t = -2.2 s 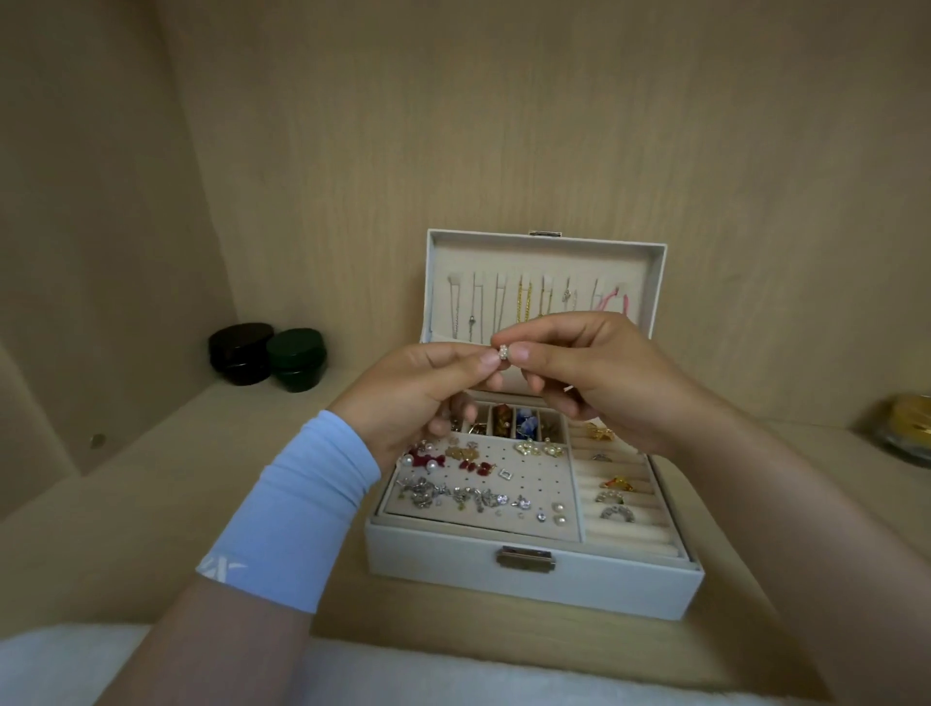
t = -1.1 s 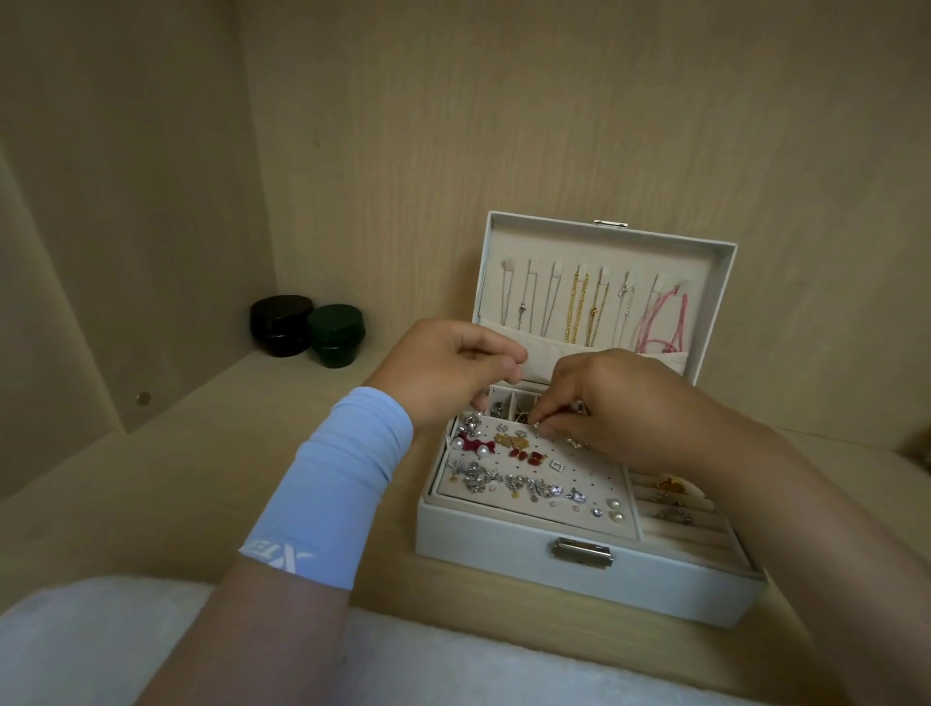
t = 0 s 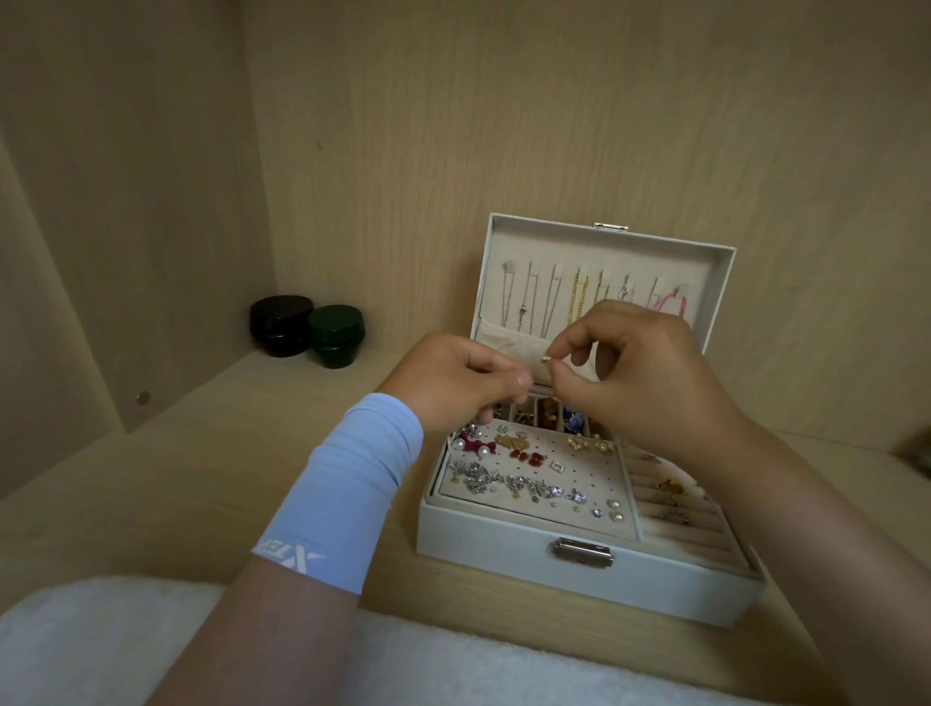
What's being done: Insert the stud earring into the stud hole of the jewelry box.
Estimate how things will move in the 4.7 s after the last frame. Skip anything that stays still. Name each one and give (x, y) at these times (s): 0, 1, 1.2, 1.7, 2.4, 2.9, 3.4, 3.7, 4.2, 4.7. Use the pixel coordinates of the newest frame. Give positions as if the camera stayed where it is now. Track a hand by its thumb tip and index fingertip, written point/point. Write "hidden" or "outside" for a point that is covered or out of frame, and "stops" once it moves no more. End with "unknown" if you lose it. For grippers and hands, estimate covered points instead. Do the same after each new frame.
small round crystal stud earring: (545, 358) (541, 423) (538, 424) hidden hidden hidden hidden hidden hidden hidden
left hand: (530, 373)/(536, 383) (511, 358)/(533, 351) (509, 363)/(530, 352) (521, 368)/(532, 365) (565, 372)/(576, 385) (590, 487)/(598, 475) (585, 493)/(588, 483) (585, 492)/(589, 484) (583, 494)/(589, 486) (661, 439)/(674, 444)
right hand: (555, 366)/(552, 362) (535, 425)/(520, 414) (532, 429)/(520, 420) (530, 428)/(518, 426) (579, 384)/(573, 371) (586, 477)/(584, 478) (597, 492)/(598, 498) (597, 482)/(600, 488) (579, 504)/(577, 489) (768, 421)/(761, 423)

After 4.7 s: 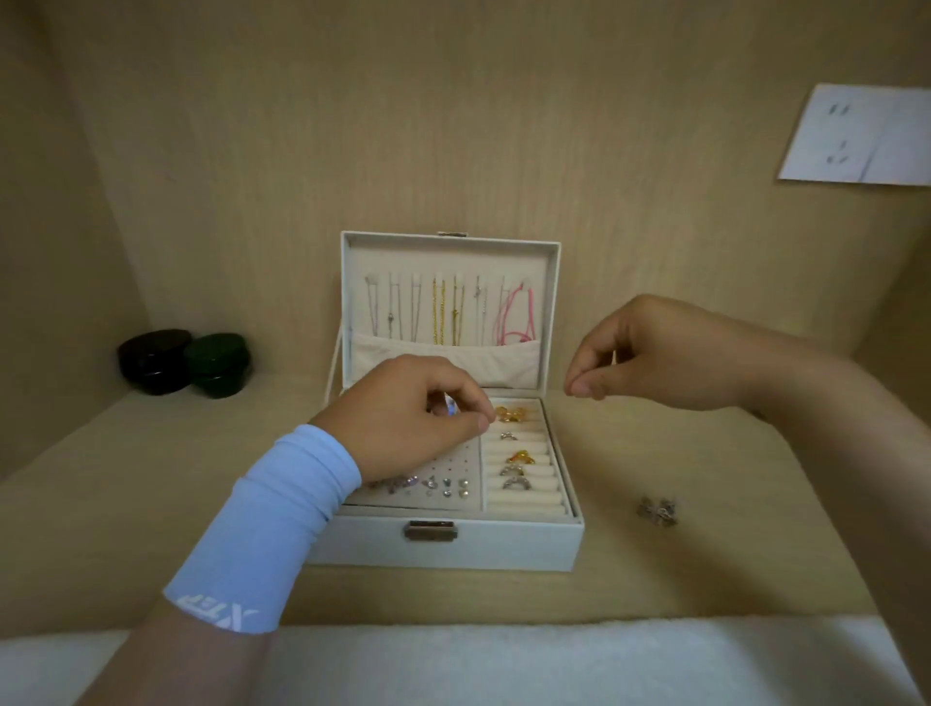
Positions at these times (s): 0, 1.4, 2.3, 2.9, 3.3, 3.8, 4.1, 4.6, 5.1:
left hand: (487, 418)/(497, 421) (659, 441)/(643, 437) (492, 407)/(506, 413) (425, 468)/(445, 474) (396, 381)/(414, 375) (338, 363)/(348, 366) (313, 369)/(318, 374) (322, 374)/(327, 375) (329, 376)/(332, 379)
right hand: (572, 389)/(567, 392) (644, 430)/(639, 448) (589, 433)/(588, 434) (449, 429)/(442, 427) (421, 366)/(410, 372) (342, 379)/(346, 367) (326, 497)/(312, 485) (310, 487)/(303, 493) (329, 465)/(322, 473)

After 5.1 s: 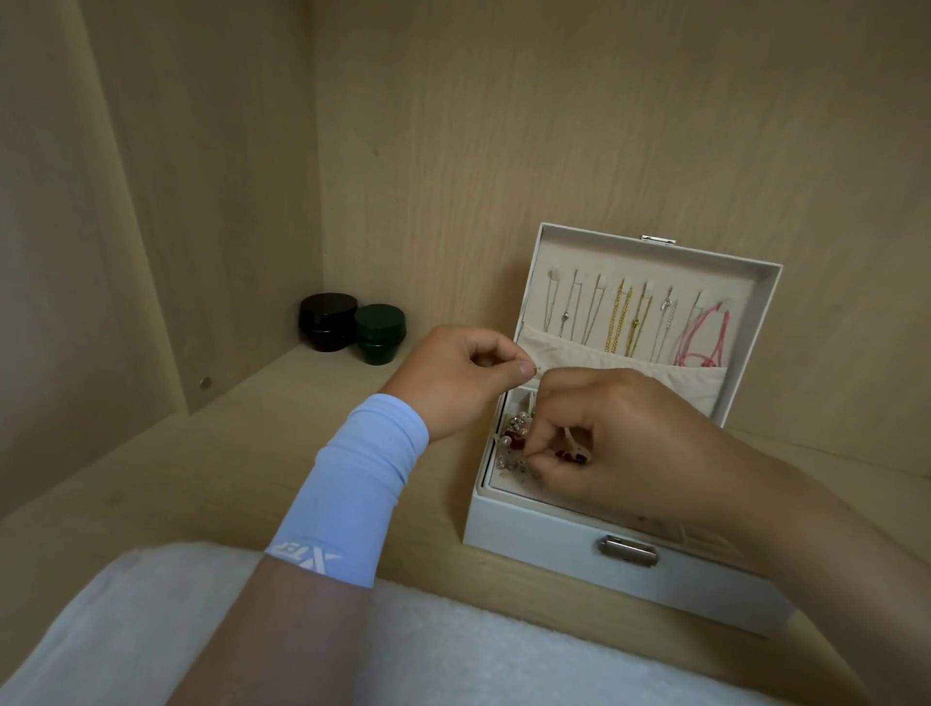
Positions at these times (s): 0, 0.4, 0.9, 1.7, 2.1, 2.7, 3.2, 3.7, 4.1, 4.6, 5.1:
silver drop earring: hidden (622, 461) (622, 471) (616, 475) (599, 391) (621, 474) (618, 473) (621, 481) stops
left hand: (531, 367)/(537, 370) (562, 388)/(569, 392) (581, 410)/(591, 415) (579, 404)/(587, 408) (585, 382)/(592, 391) (580, 397)/(585, 401) (583, 396)/(589, 400) (581, 397)/(587, 401) (565, 390)/(578, 400) (512, 352)/(523, 378) (515, 341)/(539, 369)
right hand: (538, 458)/(532, 465) (629, 460)/(625, 456) (629, 475)/(622, 468) (633, 474)/(629, 479) (618, 406)/(622, 408) (639, 481)/(642, 478) (635, 480)/(637, 480) (636, 470)/(622, 474) (579, 392)/(575, 384) (529, 456)/(518, 453) (526, 474)/(525, 491)

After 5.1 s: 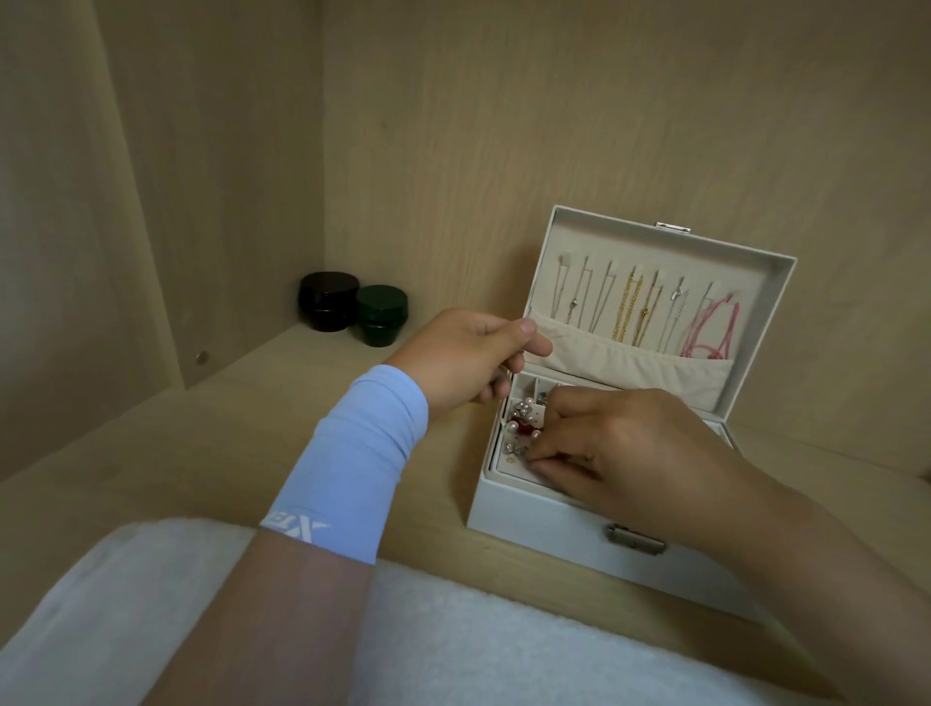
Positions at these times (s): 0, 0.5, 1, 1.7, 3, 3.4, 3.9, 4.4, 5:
silver crystal earring: hidden (552, 352) (597, 361) (597, 372) (646, 446) (636, 451) (642, 464) stops
left hand: (527, 325)/(550, 353) (540, 354)/(576, 344) (581, 359)/(593, 351) (525, 466)/(544, 454) (640, 448)/(654, 447) (634, 461)/(644, 459) (626, 454)/(639, 452) (647, 425)/(665, 425) (884, 559)/(889, 560)
right hand: (536, 459)/(533, 476) (600, 367)/(585, 355) (605, 374)/(596, 354) (604, 378)/(590, 362) (657, 445)/(653, 445) (649, 458)/(645, 457) (658, 463)/(647, 469) (753, 400)/(738, 407) (915, 620)/(898, 595)

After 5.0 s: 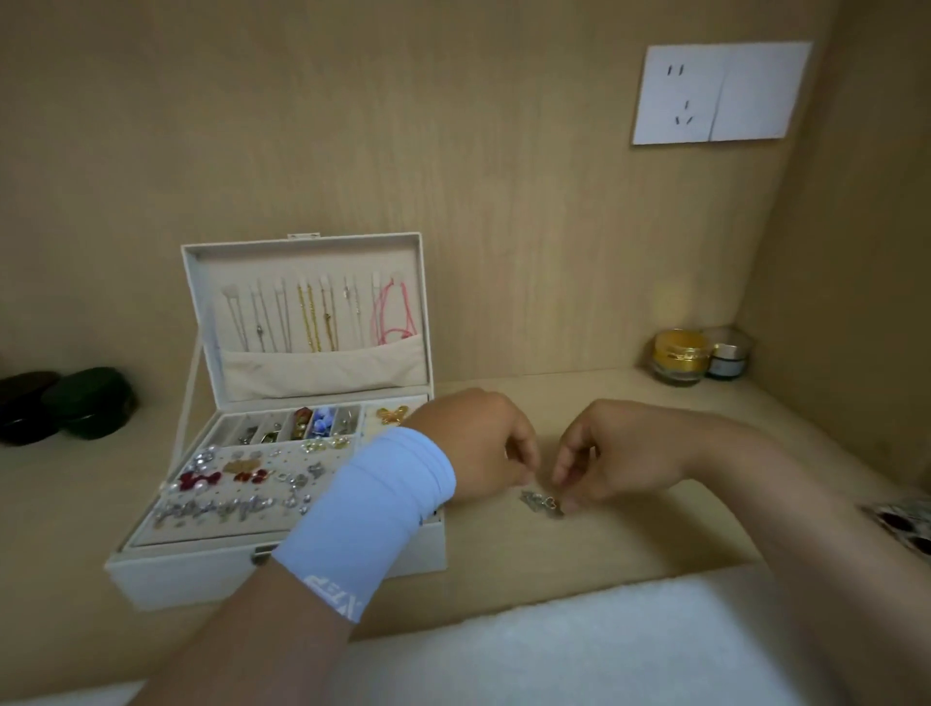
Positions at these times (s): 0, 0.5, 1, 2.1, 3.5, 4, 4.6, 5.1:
left hand: (528, 469)/(537, 467) (534, 483)/(545, 481) (549, 444)/(545, 428) (316, 351)/(325, 351) (305, 326)/(310, 327) (292, 352)/(300, 350) (226, 369)/(234, 373) (305, 373)/(314, 346)
right hand: (557, 509)/(552, 492) (565, 491)/(562, 491) (542, 427)/(537, 448) (427, 341)/(424, 364) (307, 334)/(308, 323) (301, 358)/(303, 345) (259, 416)/(259, 409) (329, 340)/(281, 364)

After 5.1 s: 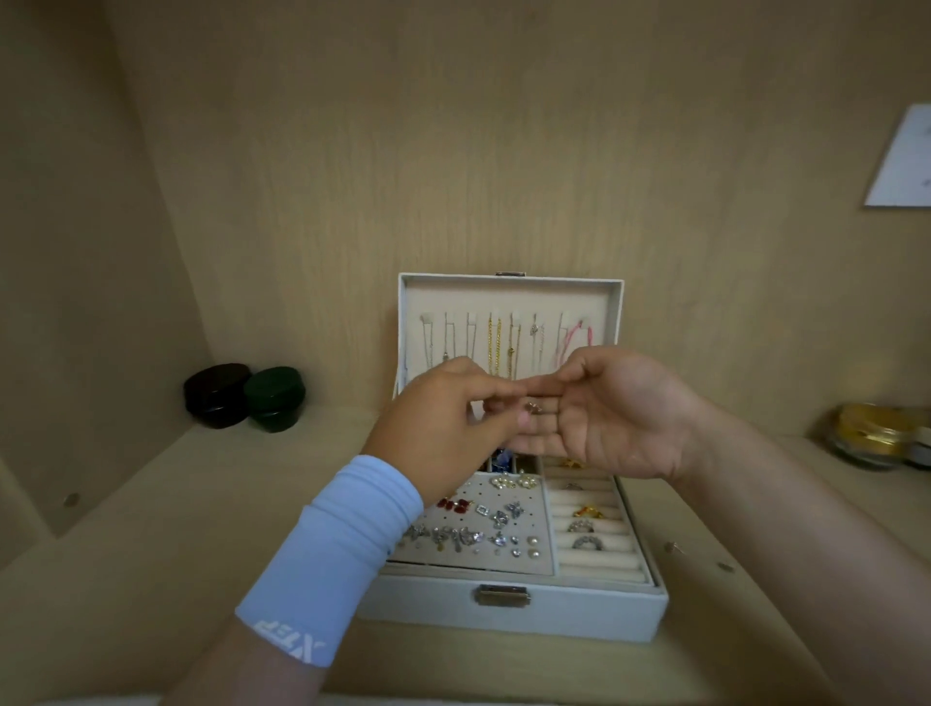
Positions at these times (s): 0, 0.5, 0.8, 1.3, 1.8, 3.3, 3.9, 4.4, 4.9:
tiny silver stud earring: (671, 547) (671, 547) (633, 503) (566, 424) (491, 392) hidden (471, 437) (479, 428) (534, 494)
left hand: (527, 416)/(533, 388) (663, 456)/(664, 458) (648, 466)/(651, 467) (559, 430)/(571, 435) (486, 398)/(497, 409) (453, 439)/(470, 429) (474, 447)/(467, 407) (470, 436)/(472, 425) (492, 488)/(523, 489)
right hand: (551, 385)/(489, 399) (693, 481)/(670, 475) (672, 551)/(654, 532) (581, 430)/(578, 428) (499, 399)/(489, 391) (469, 458)/(477, 485) (473, 455)/(468, 442) (477, 441)/(473, 432) (537, 512)/(535, 503)

